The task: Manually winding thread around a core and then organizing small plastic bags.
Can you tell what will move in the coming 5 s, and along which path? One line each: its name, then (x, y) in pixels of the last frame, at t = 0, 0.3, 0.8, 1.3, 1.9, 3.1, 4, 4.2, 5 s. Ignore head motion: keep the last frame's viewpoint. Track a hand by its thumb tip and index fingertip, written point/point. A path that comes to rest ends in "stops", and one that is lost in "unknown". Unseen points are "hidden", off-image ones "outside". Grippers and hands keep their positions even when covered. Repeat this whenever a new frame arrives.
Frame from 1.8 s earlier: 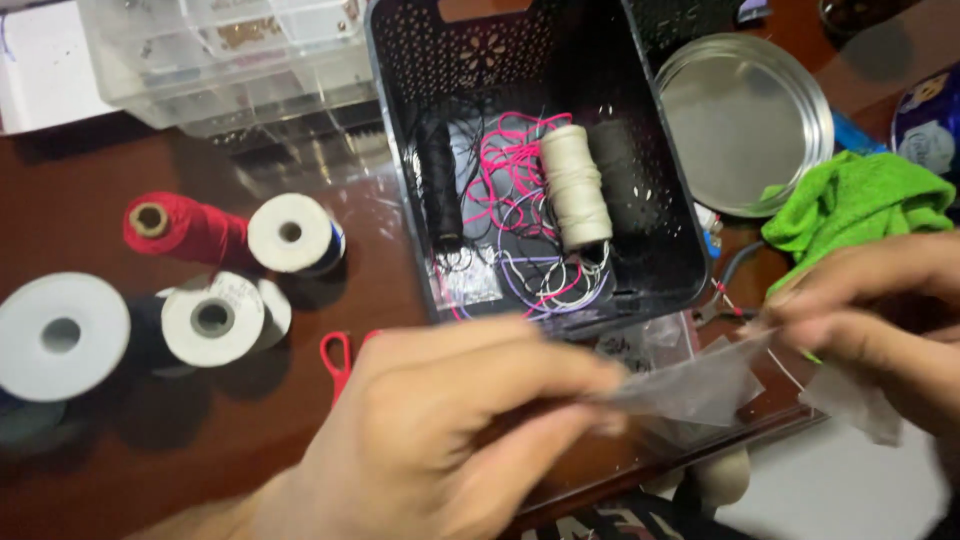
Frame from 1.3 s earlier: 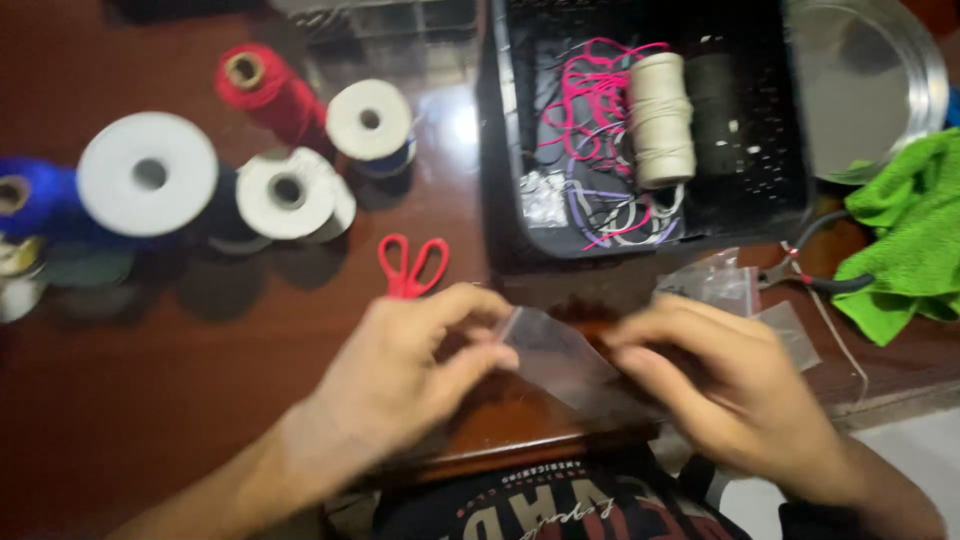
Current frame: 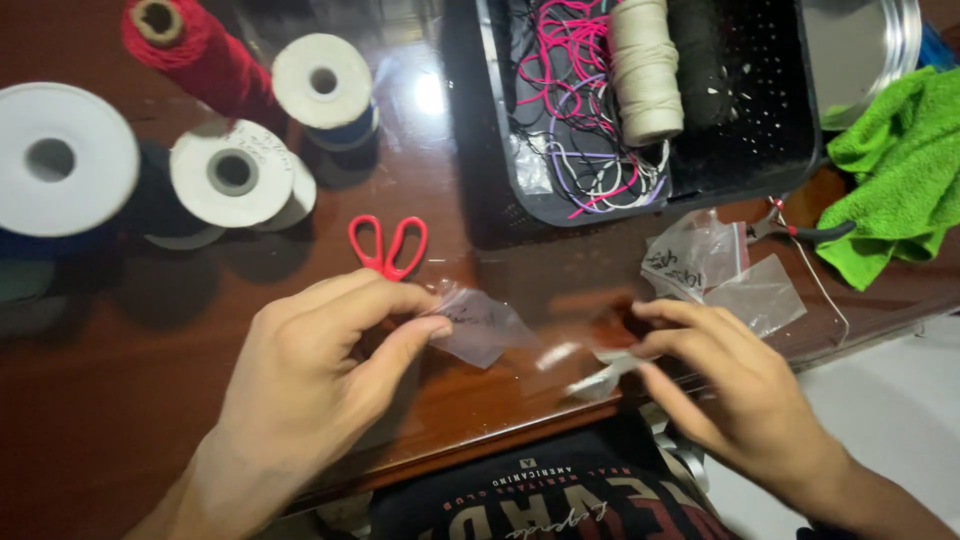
small clear zip bag with black handwriting: (477, 324) (472, 341) (468, 340) hidden hidden (624, 359) (558, 324) (571, 282) (429, 261)
plain clear zip bag with red seal: (597, 370) (572, 433) (478, 397) (498, 366) (510, 359) (634, 357) (601, 383) (596, 349) (552, 304)
small clear zip bag with black handwriting: (684, 258) (684, 258) (684, 258) (684, 258) (684, 258) (607, 460) (593, 358) (591, 325) (522, 282)
left hand: (438, 332)/(429, 303) (438, 334)/(429, 303) (483, 428)/(477, 360) (454, 386)/(477, 313) (465, 357)/(477, 311) (552, 388)/(594, 365) (485, 337)/(518, 293) (484, 321)/(518, 287) (401, 257)/(412, 219)
right hand: (639, 375)/(645, 341) (630, 442)/(619, 404) (526, 396)/(479, 290) (525, 355)/(495, 283) (556, 367)/(545, 352) (672, 427)/(660, 420) (605, 326)/(591, 309) (617, 303)/(609, 289) (606, 297)/(593, 260)

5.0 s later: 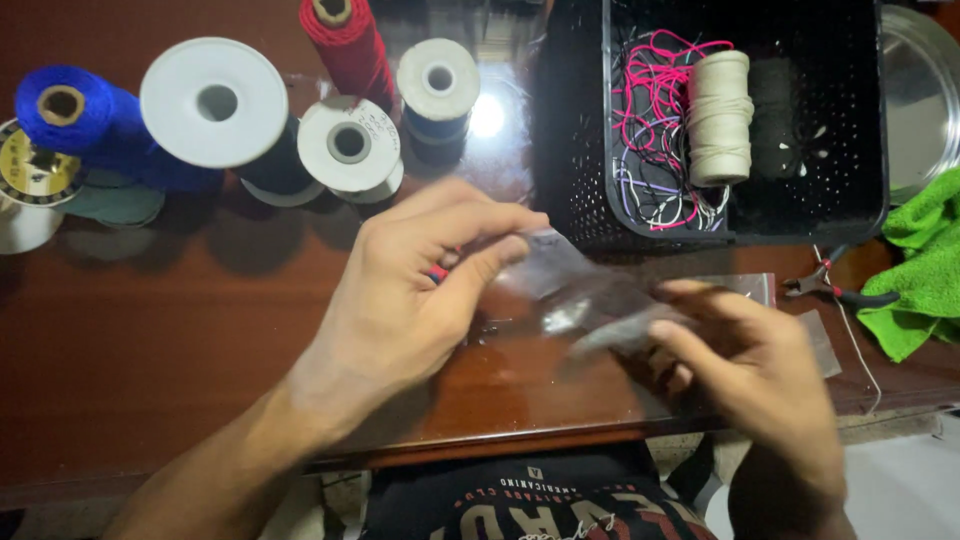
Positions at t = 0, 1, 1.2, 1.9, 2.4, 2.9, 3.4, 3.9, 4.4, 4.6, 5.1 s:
small clear zip bag with black handwriting: (543, 261) (604, 376) (620, 385) (601, 395) (481, 368) stops
small clear zip bag with black handwriting: (588, 305) (580, 280) stops
plain clear zip bag with red seal: (735, 291) (735, 291) (735, 291) (735, 291) (735, 291) (735, 291) (735, 291) (754, 317) (759, 373) (749, 387) (732, 384)
plain clear zip bag: (813, 345) (813, 345) (813, 345) (813, 345) (813, 345) (729, 355) (651, 341) (666, 302) (668, 307) (662, 313) (647, 326)
left hand: (521, 253)/(538, 222) (582, 364)/(564, 324) (589, 373)/(560, 337) (545, 414)/(528, 371) (418, 353)/(407, 332) (653, 477)/(668, 382) (635, 458)/(608, 383) (728, 412)/(733, 352) (655, 403)/(671, 359) (701, 387)/(715, 335) (701, 445)/(659, 367)
right hand: (670, 332)/(660, 297) (625, 353)/(626, 333) (654, 371)/(661, 350) (745, 396)/(813, 356) (751, 467)/(758, 396) (691, 482)/(688, 399) (764, 475)/(772, 394) (747, 470)/(761, 367) (760, 450)/(756, 354) (743, 459)/(727, 360) (734, 432)/(724, 352)

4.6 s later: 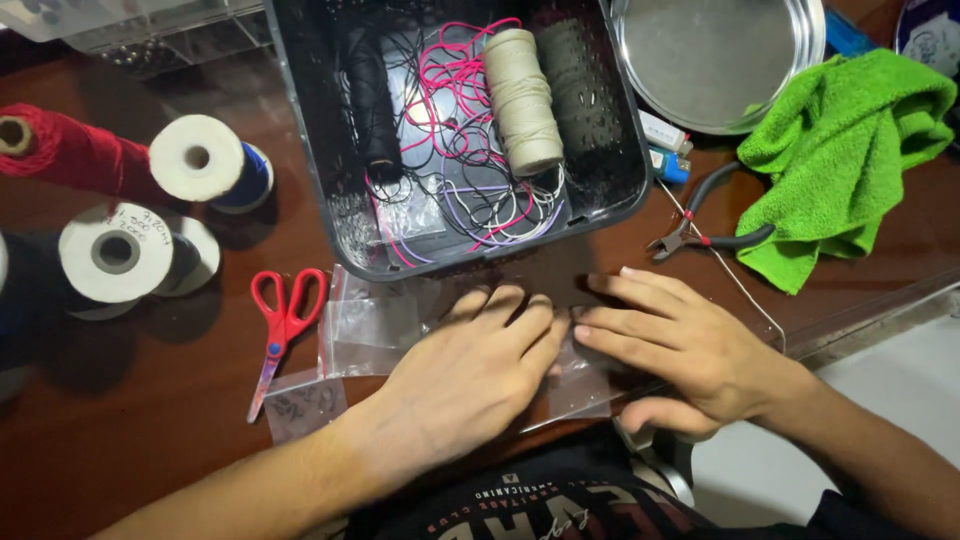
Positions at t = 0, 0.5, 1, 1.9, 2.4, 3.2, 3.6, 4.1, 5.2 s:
plain clear zip bag with red seal: (369, 336) (369, 336) (369, 336) (364, 336) (439, 364) (574, 367) (571, 375) (559, 352) (559, 352)
small clear zip bag with black handwriting: (382, 297) (382, 297) (382, 297) (382, 297) (382, 297) (382, 297) (382, 297) (382, 297) (630, 334)
plain clear zip bag with red seal: (579, 368) (576, 366) (578, 350) (548, 346) stops
plain clear zip bag: (497, 304) (486, 322) (475, 340) (550, 348) (560, 351) stops
left hand: (548, 373)/(556, 314) (566, 429)/(521, 356) (530, 479)/(505, 342) (420, 387)/(355, 320) (397, 410)/(396, 373) (492, 431)/(464, 336) (541, 449)/(553, 411) (465, 396)/(440, 350) (542, 354)/(531, 285)
right hand: (622, 429)/(587, 331) (616, 400)/(589, 320) (614, 439)/(596, 342) (583, 351)/(598, 238) (588, 362)/(594, 262) (625, 400)/(604, 363) (618, 389)/(591, 349) (617, 334)/(587, 325) (679, 320)/(728, 187)

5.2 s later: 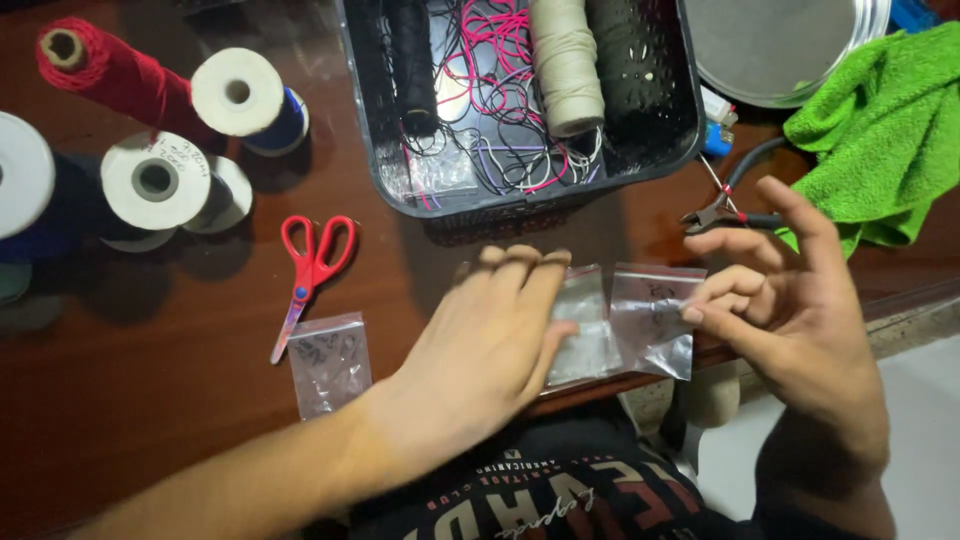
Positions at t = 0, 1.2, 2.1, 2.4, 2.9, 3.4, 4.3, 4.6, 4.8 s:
small clear zip bag with black handwriting: (331, 366) (331, 366) (331, 366) (331, 366) (331, 366) (330, 388) (467, 372) (464, 367) (462, 390)
plain clear zip bag with red seal: (582, 327) (557, 333) (552, 336) (552, 349) (545, 341) (560, 320) (467, 371) (467, 368) (466, 389)
small clear zip bag with black handwriting: (654, 318) (558, 330) (546, 341) (544, 357) (528, 350) (520, 335) (439, 388) (433, 390) (427, 414)
plain clear zip bag with red seal: (582, 322) (555, 337) (547, 344) (545, 360) (533, 350) (541, 329) (440, 388) (435, 389) (427, 414)
plain clear zip bag: (582, 326) (557, 332) (553, 335) (553, 347) (548, 339) (565, 318) (473, 367) (474, 364) (474, 384)
left hand: (563, 330)/(558, 261) (538, 325)/(556, 271) (545, 316)/(538, 261) (520, 333)/(541, 275) (461, 346)/(465, 295) (304, 379)/(316, 337) (433, 345)/(439, 304) (456, 348)/(470, 309) (462, 363)/(470, 318)
right hand: (699, 312)/(764, 181) (601, 317)/(628, 203) (596, 316)/(623, 222) (579, 313)/(600, 226) (552, 298)/(537, 282) (575, 281)/(565, 267) (521, 297)/(471, 295) (503, 375)/(491, 238) (575, 353)/(509, 211)

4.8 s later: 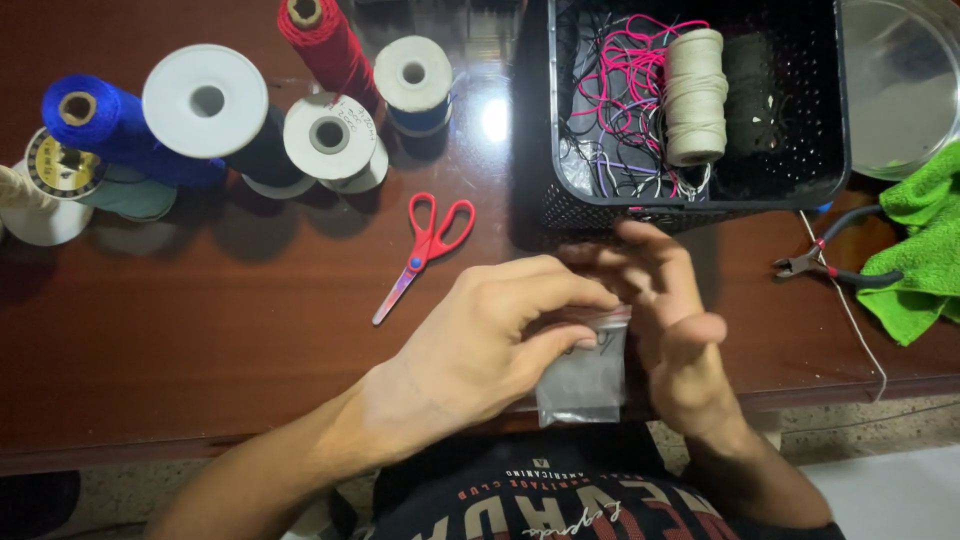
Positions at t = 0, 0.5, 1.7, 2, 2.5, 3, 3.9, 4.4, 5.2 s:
small clear zip bag with black handwriting: (582, 368) (578, 359) (616, 315) (598, 315) (574, 349) (550, 366) (555, 367) (555, 362) (544, 369)
plain clear zip bag with red seal: (582, 369) (573, 359) (619, 316) (601, 315) (576, 349) (549, 364) (553, 364) (551, 359) (541, 365)
small clear zip bag with black handwriting: (582, 369) (573, 359) (619, 316) (601, 315) (576, 349) (549, 364) (553, 364) (551, 359) (541, 365)
plain clear zip bag with red seal: (582, 369) (573, 359) (619, 316) (601, 315) (576, 349) (549, 364) (553, 364) (551, 359) (541, 365)
plain clear zip bag: (582, 369) (573, 359) (619, 316) (601, 315) (576, 349) (549, 364) (553, 364) (551, 359) (541, 365)
left hand: (590, 342)/(607, 301) (582, 321)/(600, 284) (602, 334)/(596, 315) (582, 337)/(574, 300) (558, 325)/(563, 297) (530, 331)/(535, 313) (527, 356)/(528, 340) (518, 359)/(523, 341) (525, 338)/(515, 333)
right hand: (719, 334)/(623, 226) (608, 315)/(598, 288) (680, 271)/(641, 231) (630, 292)/(616, 248) (596, 320)/(585, 294) (577, 328)/(560, 305) (573, 344)/(557, 314) (573, 340)/(556, 316) (561, 330)/(554, 310)

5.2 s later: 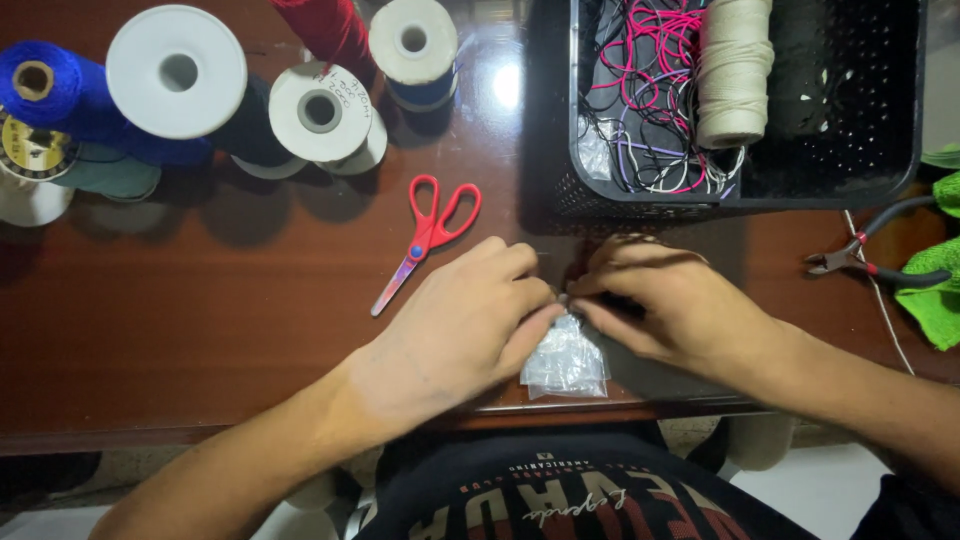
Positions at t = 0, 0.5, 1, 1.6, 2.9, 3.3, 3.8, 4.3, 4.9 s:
small clear zip bag with black handwriting: (564, 353) (565, 359) (572, 363) (561, 360) (579, 366) (561, 367) (575, 366) stops
plain clear zip bag with red seal: (564, 353) (565, 359) (572, 363) (561, 360) (579, 366) (561, 367) (575, 366) stops
small clear zip bag with black handwriting: (564, 353) (565, 359) (572, 363) (561, 360) (579, 366) (561, 367) (575, 366) stops
plain clear zip bag with red seal: (564, 353) (565, 359) (572, 363) (561, 360) (579, 366) (561, 367) (575, 366) stops
plain clear zip bag: (564, 353) (565, 359) (572, 363) (561, 360) (579, 366) (561, 367) (575, 366) stops
left hand: (551, 324)/(539, 318) (536, 336)/(547, 317) (530, 365)/(540, 343) (535, 338)/(540, 323) (548, 360)/(541, 344) (545, 371)/(540, 359) (545, 374)/(542, 362) (552, 371)/(539, 346) (547, 430)/(548, 403)
right hand: (586, 314)/(580, 292) (600, 334)/(589, 300) (631, 367)/(593, 329) (598, 347)/(579, 312) (598, 356)/(579, 322) (619, 382)/(578, 342) (607, 368)/(580, 332) (606, 367)/(591, 330) (605, 375)/(593, 340)

